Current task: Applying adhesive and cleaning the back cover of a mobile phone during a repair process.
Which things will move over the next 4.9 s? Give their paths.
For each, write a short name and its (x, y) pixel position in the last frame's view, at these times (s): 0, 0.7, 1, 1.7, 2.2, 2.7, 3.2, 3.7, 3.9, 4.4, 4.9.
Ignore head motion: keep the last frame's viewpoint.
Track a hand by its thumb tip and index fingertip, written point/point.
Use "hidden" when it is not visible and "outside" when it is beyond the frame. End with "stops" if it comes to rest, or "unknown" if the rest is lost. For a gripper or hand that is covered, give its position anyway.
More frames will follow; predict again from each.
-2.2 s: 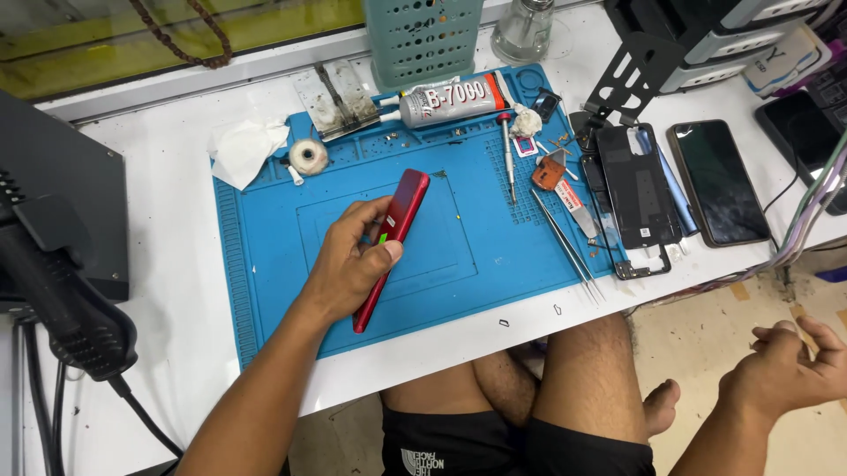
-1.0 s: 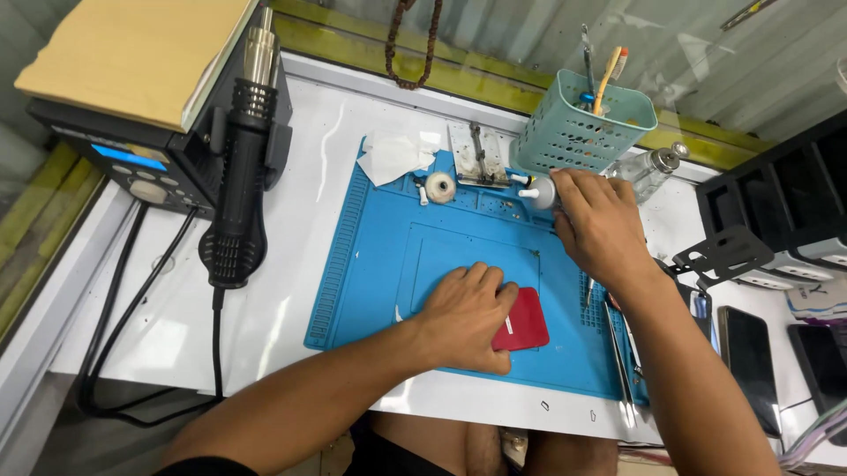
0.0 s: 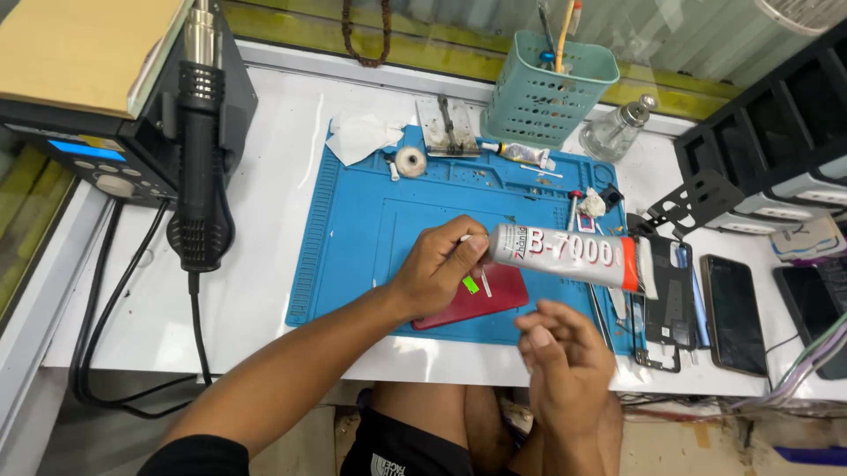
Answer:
B-7000 glue tube: (569, 253) (588, 342) (589, 359) (596, 364) (594, 361) (571, 385) (520, 396) stops
small white glue cap: (472, 239) (507, 289) (502, 302) (484, 272) (432, 215) (420, 212) stops
left hand: (480, 239)/(484, 257) (515, 301)/(519, 294) (510, 286)/(491, 311) (489, 252)/(457, 279) (432, 213)/(420, 212) (411, 345)/(457, 261) (427, 341)/(457, 265) (423, 343)/(454, 272) stops
right hand: (537, 330)/(542, 306) (559, 337)/(571, 313) (541, 355)/(571, 320) (550, 355)/(580, 328) (572, 350)/(587, 323) (526, 371)/(559, 349) (482, 382)/(508, 359) (477, 378)/(501, 358) stops

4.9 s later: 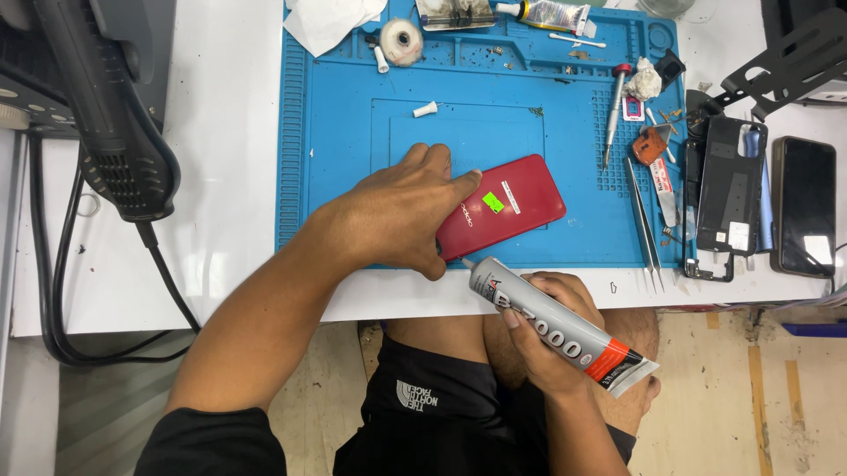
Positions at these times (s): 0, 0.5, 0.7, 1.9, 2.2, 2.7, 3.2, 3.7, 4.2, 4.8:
B-7000 glue tube: (559, 328) (562, 326) (565, 326) (575, 321) (580, 321) (585, 319) (593, 320) (600, 319) (607, 317) (612, 316)
right hand: (508, 307)/(531, 283) (512, 305)/(533, 283) (515, 304)/(536, 283) (527, 300)/(550, 281) (533, 299)/(559, 278) (537, 296)/(564, 277) (545, 295)/(571, 277) (554, 294)/(578, 277) (560, 290)/(581, 277) (565, 288)/(586, 274)

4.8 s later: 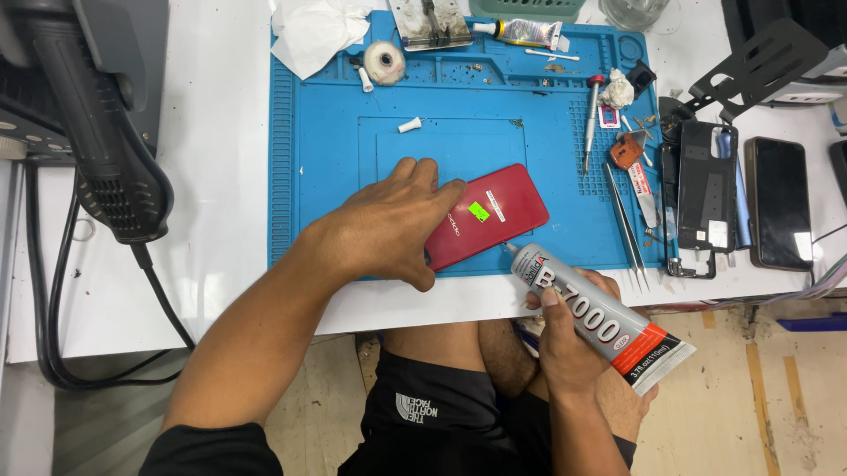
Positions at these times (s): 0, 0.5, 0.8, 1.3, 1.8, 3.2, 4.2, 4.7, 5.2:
red mobile phone: (476, 218) (475, 219) (475, 219) (476, 219) (476, 218) (478, 206) (463, 157) (460, 188) (454, 196)
B-7000 glue tube: (598, 316) (605, 315) (608, 314) (615, 311) (620, 308) (669, 303) (669, 301) (654, 271) (623, 260)
left hand: (426, 285)/(458, 197) (428, 287)/(457, 196) (428, 287)/(458, 196) (428, 286)/(457, 199) (428, 286)/(458, 196) (416, 260)/(428, 181) (432, 112)/(434, 88) (444, 146)/(453, 112) (446, 164)/(456, 128)
right hand: (552, 291)/(571, 276) (560, 287)/(579, 275) (562, 284)/(582, 274) (571, 282)/(591, 272) (577, 277)/(592, 270) (654, 293)/(650, 284) (662, 300)/(658, 288) (611, 268)/(634, 230) (567, 249)/(602, 208)

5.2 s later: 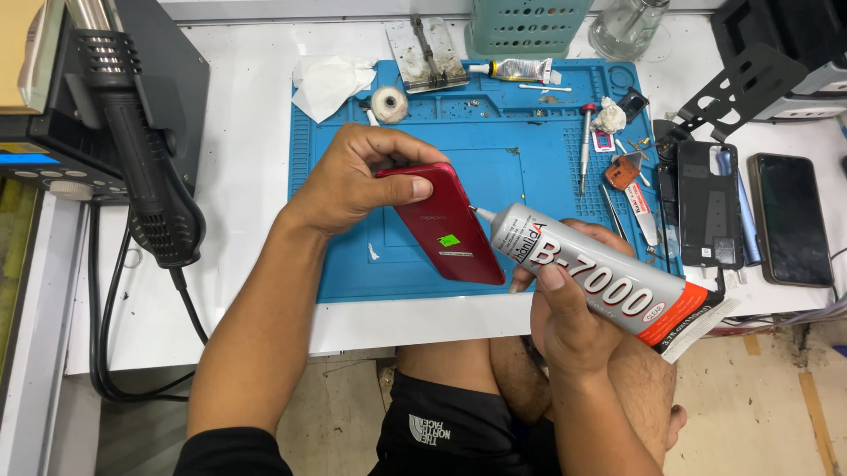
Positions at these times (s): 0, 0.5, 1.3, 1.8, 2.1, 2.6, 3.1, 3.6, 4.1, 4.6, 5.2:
red mobile phone: (443, 222) (434, 219) (439, 222) (424, 210) (474, 209) (506, 242) (513, 247) (516, 249) (519, 249) (520, 248) (508, 247)
B-7000 glue tube: (602, 278) (612, 303) (625, 322) (678, 334) (709, 347) (706, 329) (679, 316) (681, 315) (680, 314) (681, 314) (651, 298)
left hand: (434, 194)/(443, 162) (426, 188)/(435, 156) (416, 186)/(425, 159) (385, 164)/(383, 151) (420, 175)/(412, 159) (463, 231)/(459, 224) (467, 243)/(467, 221) (475, 244)/(488, 223) (478, 247)/(490, 221) (478, 246)/(489, 225) (425, 161)/(423, 155)
right hand: (548, 269)/(582, 229) (571, 293)/(599, 262) (591, 311)/(616, 280) (643, 323)/(658, 295) (674, 332)/(701, 307) (692, 327)/(700, 292) (675, 325)/(667, 301) (675, 321)/(662, 302) (673, 318)/(661, 298) (673, 319)/(662, 299) (667, 307)/(638, 290)

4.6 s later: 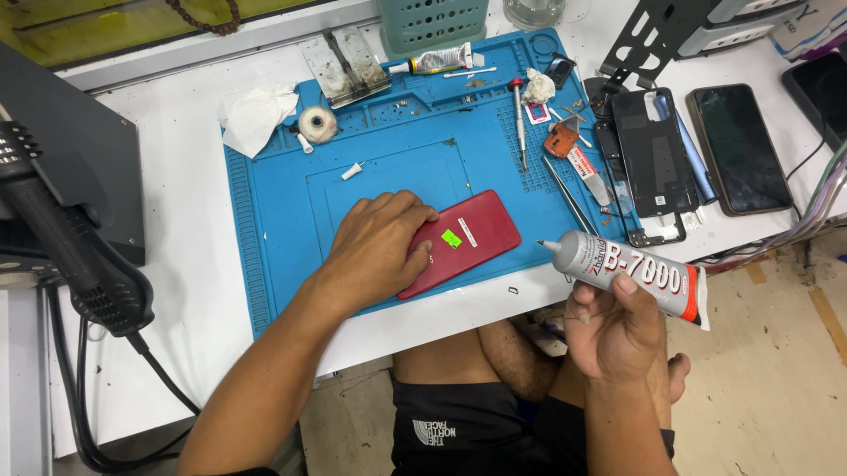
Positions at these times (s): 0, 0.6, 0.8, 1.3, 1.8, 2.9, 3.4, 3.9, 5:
B-7000 glue tube: (630, 272) (600, 262) (583, 239) (575, 231) (564, 237) (565, 239) (589, 246) (572, 255) (572, 257)
small white glue cap: (351, 171) (356, 169) (394, 184) (429, 212) (433, 229) (440, 231) (443, 236) (457, 241) (464, 250)
left hand: (425, 247)/(434, 224) (358, 175)/(356, 169) (405, 190)/(403, 178) (427, 212)/(444, 209) (434, 226)/(453, 226) (442, 231)/(461, 229) (448, 243)/(458, 234) (450, 229)/(455, 252) (464, 251)/(475, 245)
right hand: (624, 279)/(610, 261) (615, 269)/(583, 257) (589, 238)/(558, 229) (578, 234)/(549, 222) (569, 239)/(540, 226) (564, 241)/(542, 229) (565, 253)/(547, 231) (538, 259)/(525, 237) (547, 261)/(531, 246)

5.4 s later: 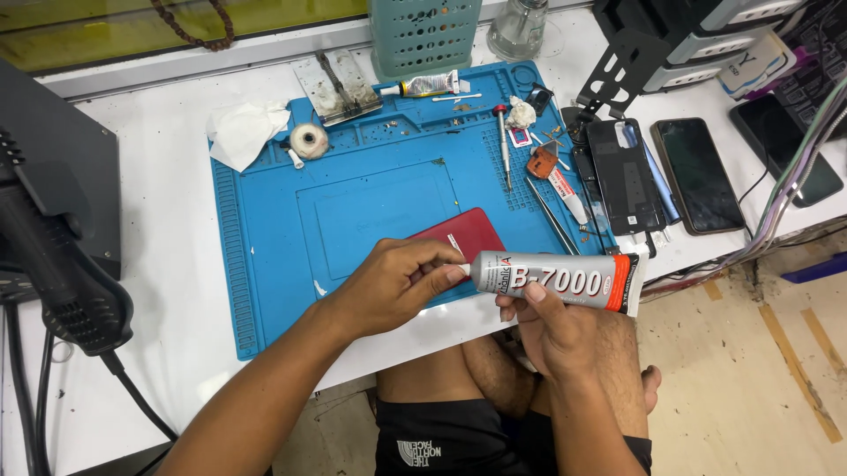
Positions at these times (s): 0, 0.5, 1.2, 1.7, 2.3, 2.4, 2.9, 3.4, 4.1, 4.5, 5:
red mobile phone: (447, 246) (447, 246) (447, 246) (447, 246) (447, 267) (452, 267) (434, 264) (424, 262) (417, 258) stops
B-7000 glue tube: (556, 280) (559, 279) (463, 82) (456, 89) stops
small white glue cap: (463, 270) (468, 272) (406, 107) (399, 113) stops
small crumpled tissue wad: (520, 114) (520, 114) (520, 114) (520, 114) (520, 114) (520, 114) (514, 119) (527, 91) outside hidden hidden
left hand: (461, 266)/(471, 264) (467, 276)/(477, 269) (403, 107)/(411, 125) (413, 139)/(385, 125) (456, 277)/(421, 242) (454, 279)/(427, 244) (442, 281)/(429, 245) (439, 272)/(425, 248) stops
right hand: (536, 284)/(521, 274) (545, 290)/(527, 273) (617, 379)/(596, 362) (615, 373)/(596, 359) (634, 352)/(614, 348) (613, 270)/(591, 263) (528, 128)/(516, 118) (546, 98)/(528, 75) outside outside outside

